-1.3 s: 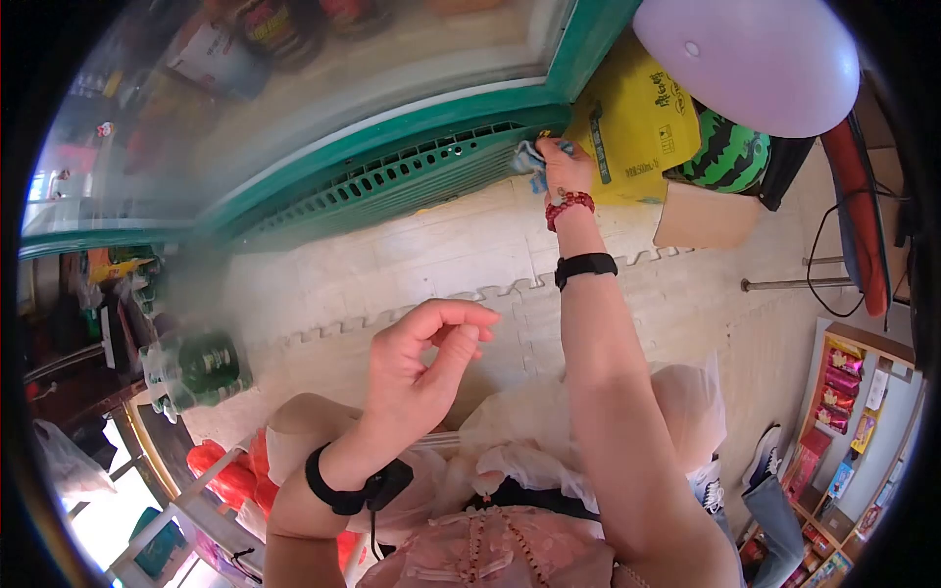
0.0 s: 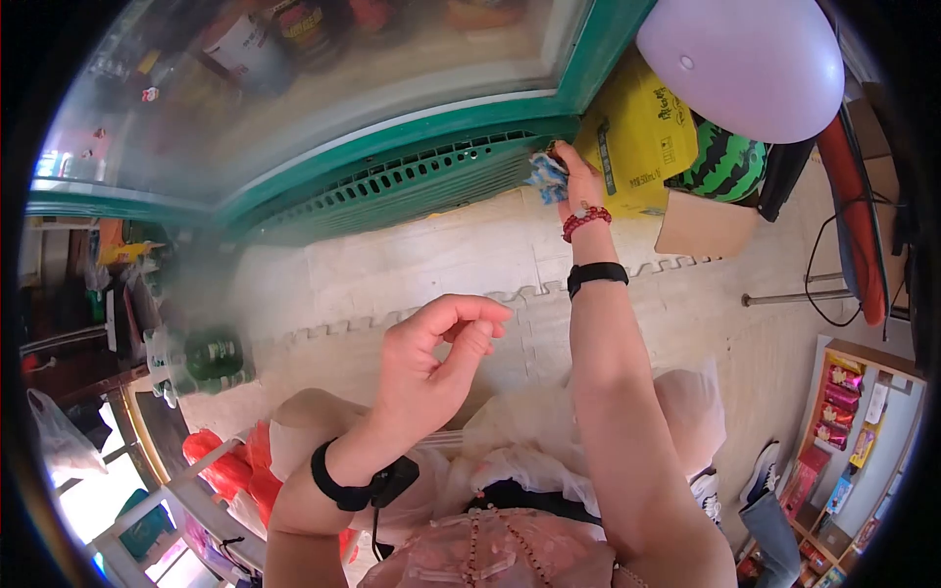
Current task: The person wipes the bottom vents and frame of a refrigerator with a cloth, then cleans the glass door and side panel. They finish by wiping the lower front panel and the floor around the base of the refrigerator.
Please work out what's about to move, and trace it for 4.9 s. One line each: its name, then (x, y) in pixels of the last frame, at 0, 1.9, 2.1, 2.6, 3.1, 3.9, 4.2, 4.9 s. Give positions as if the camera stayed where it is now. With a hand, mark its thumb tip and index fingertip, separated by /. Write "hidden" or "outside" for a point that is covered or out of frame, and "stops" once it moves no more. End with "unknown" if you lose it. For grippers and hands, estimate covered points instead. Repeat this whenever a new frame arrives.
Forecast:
blue and white striped cloth: (547, 175) (543, 178) (544, 178) (542, 175) (582, 159) (544, 163) (542, 159) (557, 178)
right hand: (556, 146)/(553, 146) (552, 148)/(552, 152) (549, 152)/(552, 151) (549, 153)/(552, 153) (597, 157)/(599, 164) (553, 155)/(559, 160) (543, 150)/(552, 157) (578, 168)/(580, 163)

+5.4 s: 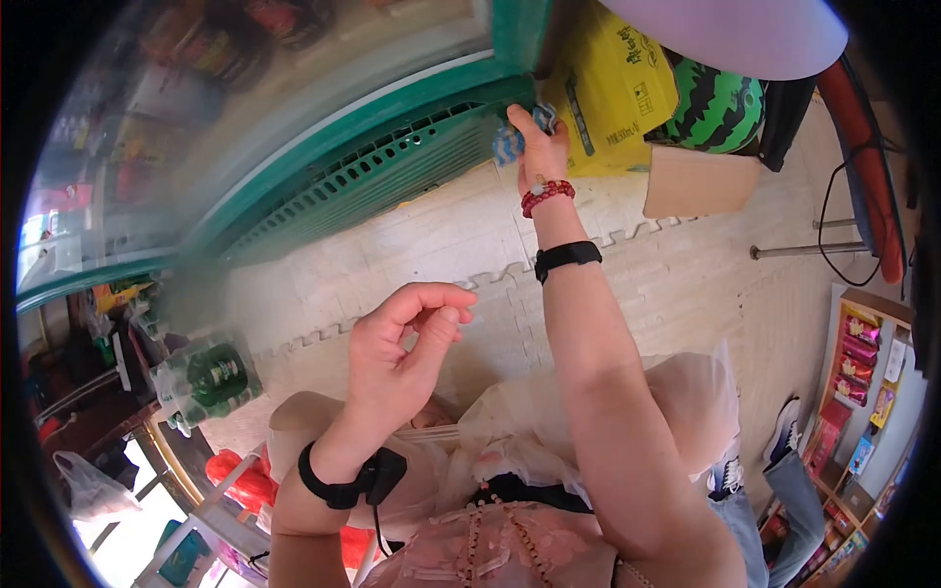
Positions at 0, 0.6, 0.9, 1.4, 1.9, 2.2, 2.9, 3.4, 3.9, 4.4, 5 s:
blue and white striped cloth: (513, 138) (516, 139) (526, 139) (476, 192) (516, 168) (488, 162) (468, 159) (319, 233) (548, 111) (410, 193) (338, 215)
left hand: (451, 311)/(467, 301) (447, 316)/(463, 307) (448, 315)/(462, 305) (457, 317)/(465, 305) (414, 310)/(422, 301) (427, 309)/(436, 301) (456, 325)/(467, 307) (443, 450)/(447, 420) (407, 478)/(403, 458) (324, 534)/(313, 516) (293, 518)/(273, 485)
right hand: (513, 108)/(538, 108) (510, 110)/(537, 107) (531, 114)/(549, 111) (468, 180)/(483, 175) (514, 166)/(517, 158) (487, 156)/(498, 146) (469, 159)/(481, 152) (320, 235)/(320, 228) (550, 108)/(545, 104) (400, 187)/(404, 180) (337, 216)/(337, 206)

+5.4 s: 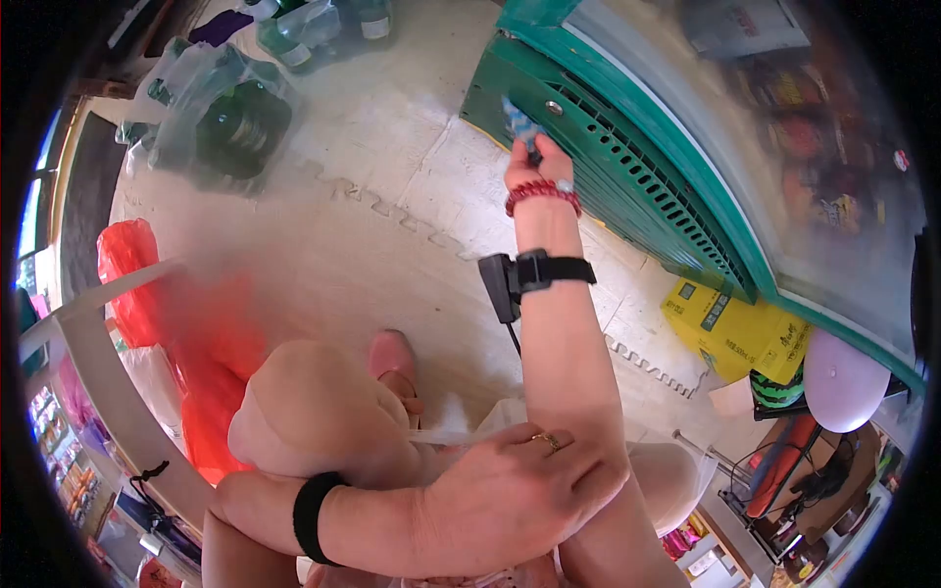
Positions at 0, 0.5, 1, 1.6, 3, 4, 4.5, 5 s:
blue and white striped cloth: (522, 128) (504, 143) (550, 188) (538, 177) (549, 130) (556, 211) (652, 115) (570, 65)
left hand: (566, 506)/(614, 470) (570, 479)/(610, 441) (588, 477)/(622, 446) (571, 487)/(615, 452) (607, 484)/(632, 455) (608, 494)/(649, 455) (608, 525)/(656, 474) (595, 500)/(637, 459)
right hand: (552, 141)/(551, 139) (522, 141)/(520, 142) (561, 157)/(560, 162) (560, 153)/(552, 152) (579, 154)/(581, 129) (568, 209)/(563, 192) (614, 125)/(635, 104) (594, 93)/(577, 68)

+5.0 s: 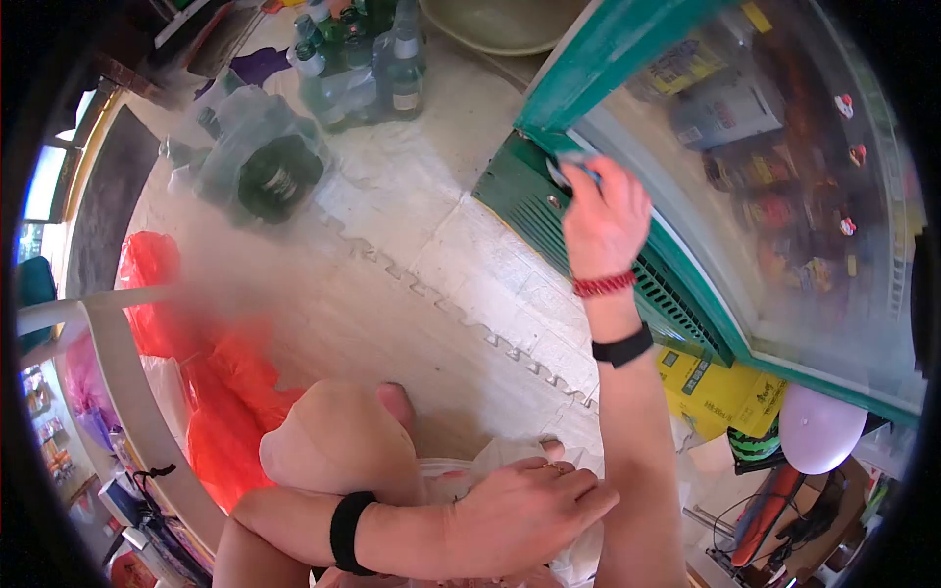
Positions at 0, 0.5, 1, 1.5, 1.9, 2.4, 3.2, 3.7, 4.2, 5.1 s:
blue and white striped cloth: (569, 168) (567, 177) (565, 227) (613, 195) (594, 185) (594, 188) (596, 187) (594, 184) (515, 176) (560, 146)
left hand: (569, 525)/(605, 492) (576, 517)/(601, 494) (583, 510)/(600, 490) (579, 513)/(618, 473) (569, 510)/(611, 468) (564, 512)/(610, 465) (557, 521)/(607, 475) (550, 527)/(602, 483) (565, 522)/(604, 486) (588, 503)/(612, 476)
right hand: (587, 192)/(574, 171) (591, 191)/(575, 160) (574, 181)/(577, 180) (605, 175)/(607, 166) (579, 165)/(593, 165) (586, 171)/(595, 167) (582, 168)/(595, 166) (583, 166)/(597, 165) (508, 182)/(517, 167) (566, 191)/(559, 168)

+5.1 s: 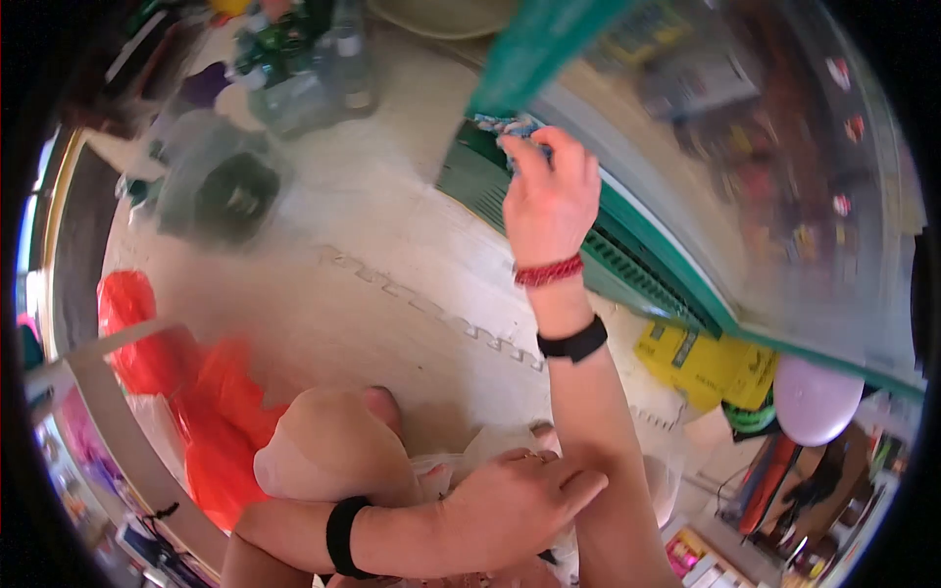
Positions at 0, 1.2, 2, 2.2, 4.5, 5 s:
blue and white striped cloth: (513, 132) (467, 287) (504, 313) (535, 310) (612, 306) (616, 309)
left hand: (574, 506)/(596, 477) (621, 487)/(641, 480) (598, 511)/(616, 507) (596, 502)/(613, 496) (575, 436)/(590, 420) (580, 416)/(593, 401)
right hand: (524, 179)/(513, 157) (467, 277)/(466, 263) (528, 281)/(516, 292) (560, 297)/(555, 292) (615, 308)/(624, 306) (617, 312)/(621, 308)

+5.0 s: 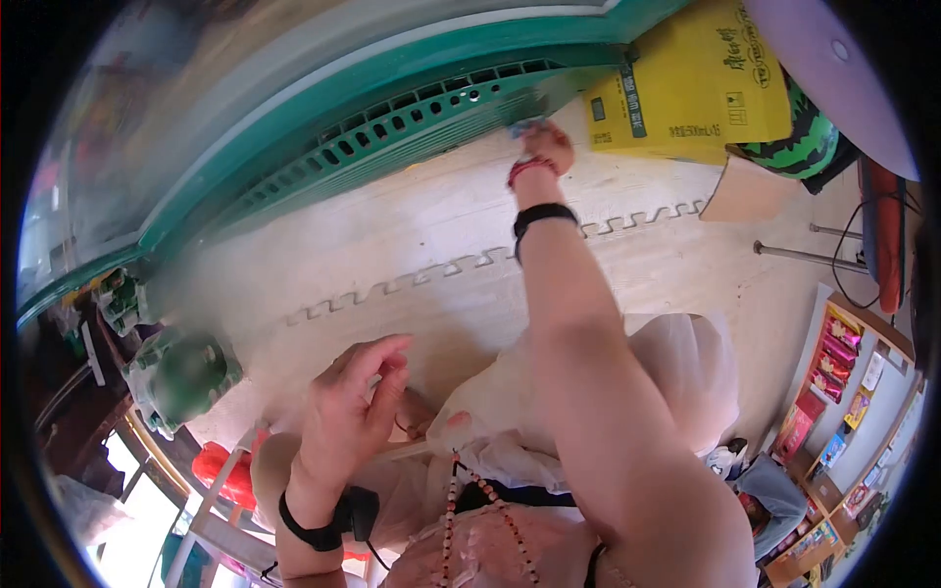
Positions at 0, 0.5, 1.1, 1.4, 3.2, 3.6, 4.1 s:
blue and white striped cloth: (526, 128) (460, 153) (450, 158) (492, 140) (460, 154) (517, 144) (518, 130)
left hand: (398, 372)/(402, 343) (400, 384)/(407, 349) (407, 380)/(414, 343) (397, 397)/(400, 363) (370, 442)/(364, 402) (388, 435)/(385, 395) (408, 423)/(407, 379)
right hand: (530, 130)/(532, 123) (480, 142)/(483, 139) (464, 150)/(469, 146) (508, 133)/(506, 128) (472, 150)/(472, 145) (524, 133)/(530, 121) (527, 122)/(522, 114)

